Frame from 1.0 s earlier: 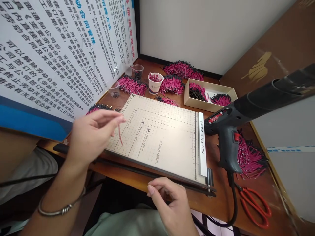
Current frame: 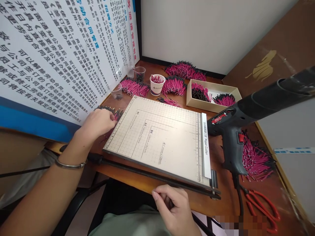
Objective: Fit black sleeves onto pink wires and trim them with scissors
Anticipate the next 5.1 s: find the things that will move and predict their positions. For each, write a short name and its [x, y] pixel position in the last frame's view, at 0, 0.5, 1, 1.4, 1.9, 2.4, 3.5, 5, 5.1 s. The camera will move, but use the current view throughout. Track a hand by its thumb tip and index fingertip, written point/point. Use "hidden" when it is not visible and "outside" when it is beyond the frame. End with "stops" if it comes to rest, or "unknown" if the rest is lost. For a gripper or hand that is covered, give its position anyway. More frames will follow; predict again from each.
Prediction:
small bunch of pink wires with black tips: hidden hidden [102, 112] [94, 108] [162, 143] [185, 158] [188, 159] stops
left hand: [114, 121]/[112, 123] [111, 117]/[106, 120] [104, 113]/[103, 115] [95, 109]/[95, 111] [157, 141]/[158, 143] [182, 157]/[184, 156] [186, 156]/[186, 158] [188, 165]/[187, 167] [186, 166]/[186, 167]
right hand: [155, 191]/[153, 201] [155, 192]/[153, 201] [154, 193]/[153, 202] [154, 192]/[153, 201] [154, 193]/[153, 202] [153, 195]/[150, 201] [202, 166]/[196, 156] [204, 167]/[194, 164] [204, 165]/[194, 159]

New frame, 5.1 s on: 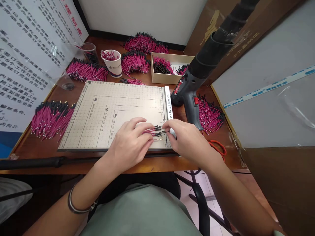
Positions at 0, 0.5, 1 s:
small black sleeve: [164, 132] [162, 138] [161, 136]
right hand: [170, 131]/[162, 130] [168, 140]/[165, 143] [167, 138]/[165, 140]

